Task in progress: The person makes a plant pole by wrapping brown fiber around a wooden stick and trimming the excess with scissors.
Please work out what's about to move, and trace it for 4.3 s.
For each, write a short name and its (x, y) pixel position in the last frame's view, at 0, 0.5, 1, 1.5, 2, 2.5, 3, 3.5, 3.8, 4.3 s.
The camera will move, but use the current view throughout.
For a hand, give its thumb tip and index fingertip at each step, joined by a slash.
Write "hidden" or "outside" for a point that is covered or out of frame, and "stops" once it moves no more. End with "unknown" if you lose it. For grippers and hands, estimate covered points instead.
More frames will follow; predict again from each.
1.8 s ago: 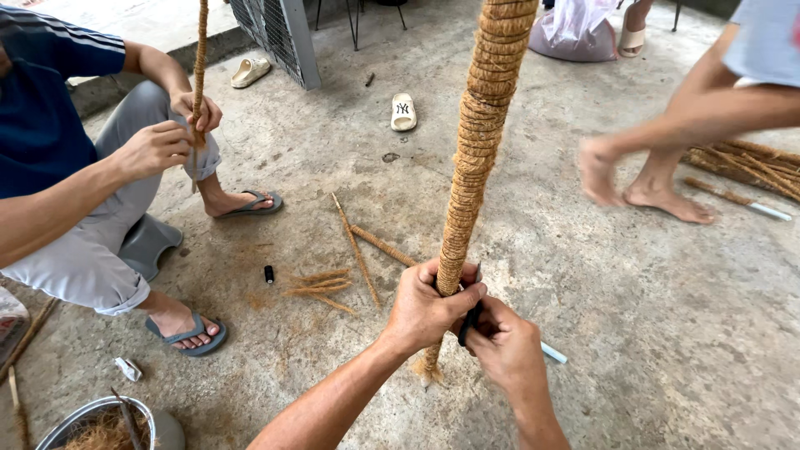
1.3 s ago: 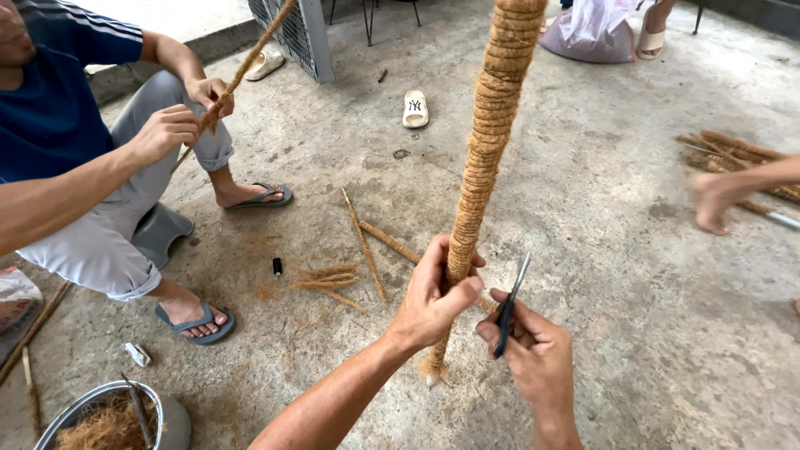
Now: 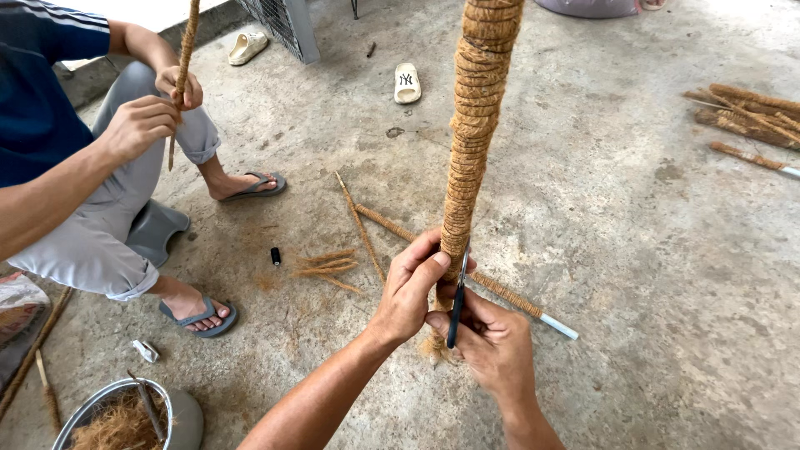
long pole wrapped in brown coir fiber: (466, 175) (464, 176) (470, 177) (459, 178) (446, 179) (457, 180) (452, 181) stops
left hand: (442, 256)/(462, 237) (446, 256)/(453, 236) (459, 262)/(453, 240) (459, 262)/(456, 230) (440, 254)/(449, 219) (452, 262)/(454, 224) stops

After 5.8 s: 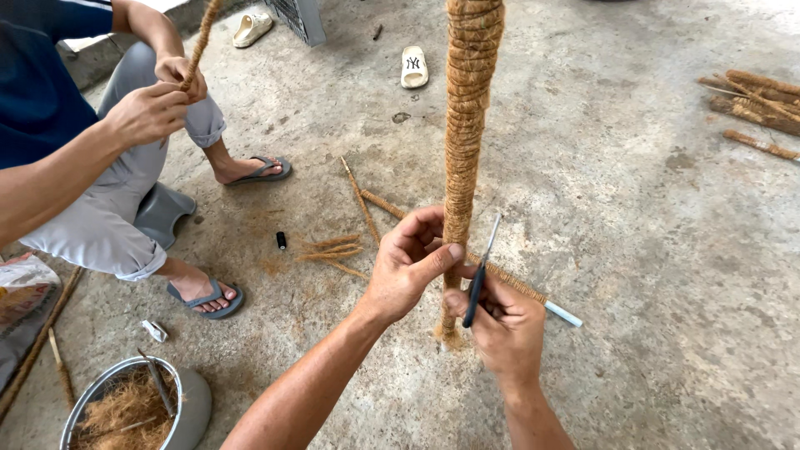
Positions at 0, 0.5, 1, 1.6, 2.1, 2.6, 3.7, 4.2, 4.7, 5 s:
long pole wrapped in brown coir fiber: (462, 169) (453, 168) (454, 172) (402, 164) (320, 177) (230, 246) (252, 306) (250, 314) (251, 321) (244, 315)
black-handled scissors: (480, 273) (456, 291) (463, 284) (439, 306) (435, 305) (409, 306) (405, 306) (399, 306) (403, 309) (403, 317)
left hand: (454, 251)/(455, 216) (447, 244)/(448, 215) (447, 248)/(450, 220) (408, 241)/(419, 208) (376, 248)/(373, 222) (371, 266)/(359, 236) (386, 281)/(377, 252) (380, 286)/(368, 258) stops
right hand: (455, 296)/(461, 272) (432, 314)/(439, 293) (438, 306)/(446, 285) (417, 331)/(421, 309) (414, 326)/(417, 307) (391, 334)/(401, 302) (392, 334)/(397, 297) (399, 329)/(396, 300) (391, 339)/(392, 303) (396, 345)/(398, 315)

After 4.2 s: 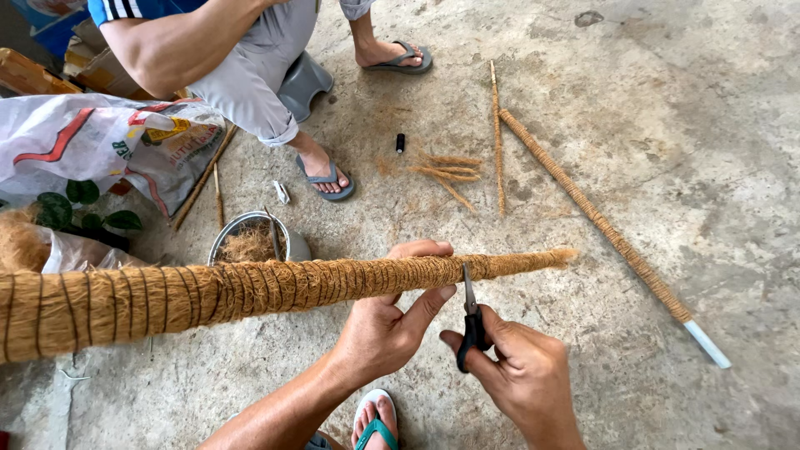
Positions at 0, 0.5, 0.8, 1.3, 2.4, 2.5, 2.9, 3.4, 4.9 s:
left hand: (449, 294)/(448, 257) (452, 298)/(450, 260) (447, 293)/(448, 257) (447, 295)/(447, 258) (448, 294)/(445, 258) (447, 294)/(445, 258) (446, 296)/(444, 257) (444, 296)/(440, 248) (436, 296)/(419, 224)
right hand: (461, 340)/(471, 306) (446, 349)/(466, 307) (448, 358)/(467, 324) (450, 355)/(465, 322) (446, 349)/(467, 304) (444, 348)/(463, 310) (456, 337)/(464, 302) (446, 343)/(466, 299) (456, 340)/(462, 303)

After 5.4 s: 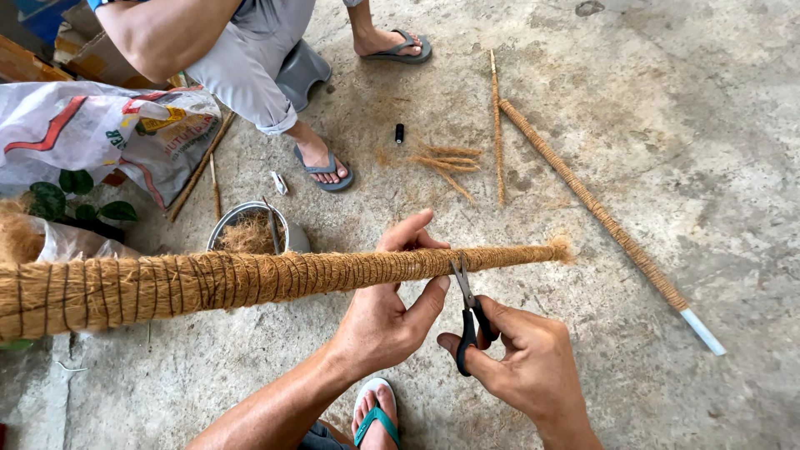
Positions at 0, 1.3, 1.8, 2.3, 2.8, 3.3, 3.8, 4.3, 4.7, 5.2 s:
long pole wrapped in brown coir fiber: (295, 275) (297, 288) (299, 303) (299, 305) (299, 296) (300, 300) (298, 292) (295, 291) (305, 322) (362, 328)
black-handled scissors: (470, 310) (476, 310) (478, 312) (475, 314) (474, 311) (469, 314) (481, 310) (466, 338) stops
left hand: (442, 286)/(428, 214) (446, 291)/(439, 223) (447, 299)/(447, 231) (447, 300)/(449, 232) (447, 296)/(446, 230) (441, 296)/(446, 231) (442, 296)/(442, 226) (437, 289)/(440, 257) (437, 289)/(443, 258) (442, 286)/(448, 263)
right hand: (456, 343)/(470, 301) (456, 347)/(472, 307) (464, 351)/(476, 309) (457, 350)/(472, 315) (456, 346)/(465, 310) (461, 346)/(471, 313) (459, 345)/(476, 308) (442, 369)/(457, 327) (437, 369)/(453, 335) (436, 368)/(452, 341)

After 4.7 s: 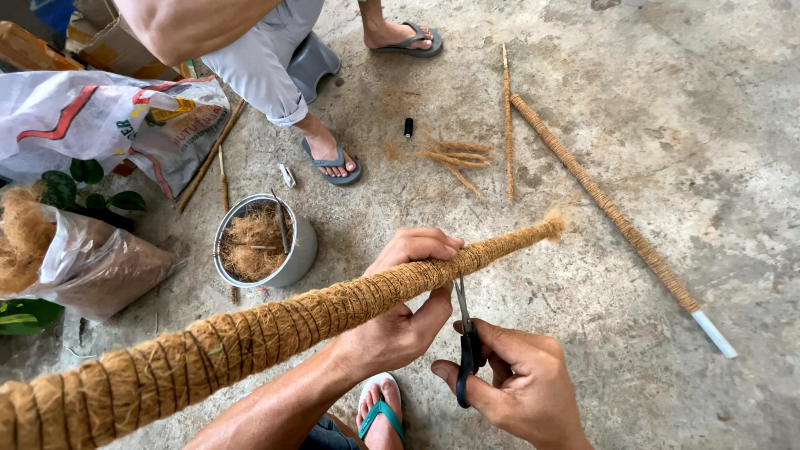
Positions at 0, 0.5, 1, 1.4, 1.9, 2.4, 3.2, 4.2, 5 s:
long pole wrapped in brown coir fiber: (310, 318) (368, 325) (377, 325) (372, 325) (313, 306) (312, 311) (312, 320) (311, 299) (312, 310)
black-handled scissors: (468, 335) (469, 335) (469, 327) (469, 323) (469, 318) (468, 309) (467, 310) (481, 309) (476, 304)
right hand: (442, 367)/(459, 332) (441, 366)/(458, 338) (440, 356)/(455, 320) (445, 351)/(455, 320) (441, 348)/(458, 307) (450, 334)/(459, 303) (455, 334)/(466, 298) (461, 340)/(475, 311) (462, 327)/(469, 301)

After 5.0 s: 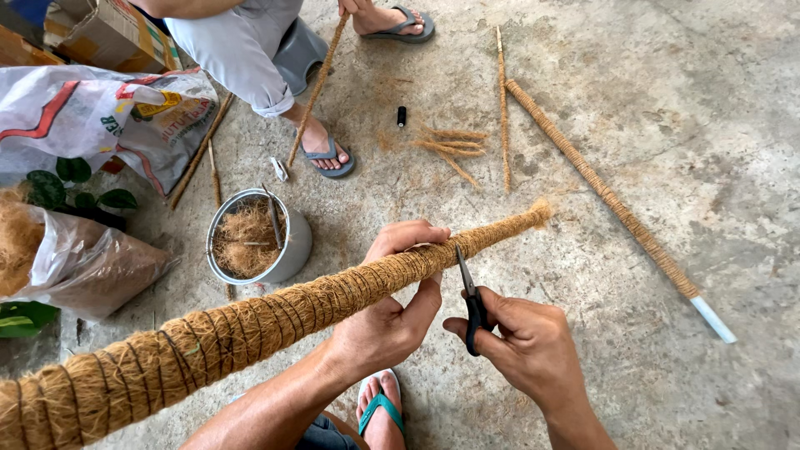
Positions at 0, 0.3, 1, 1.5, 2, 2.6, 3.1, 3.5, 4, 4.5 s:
long pole wrapped in brown coir fiber: (300, 310) (300, 309) (301, 302) (301, 302) (301, 293) (301, 310) (300, 309) (301, 296) (304, 316) (305, 321)
left hand: (435, 278)/(442, 234) (431, 280)/(439, 237) (429, 285)/(421, 247) (439, 278)/(422, 246) (436, 274)/(420, 240) (440, 279)/(425, 249) (441, 279)/(427, 249) (438, 271)/(422, 240) (439, 281)/(429, 251) (437, 284)/(432, 254)
right hand: (458, 321)/(464, 295) (453, 328)/(469, 293) (465, 316)/(467, 281) (447, 328)/(463, 289) (461, 328)/(476, 284) (463, 323)/(471, 285) (471, 314)/(475, 286) (449, 332)/(462, 292) (460, 321)/(467, 289) (454, 338)/(467, 294)

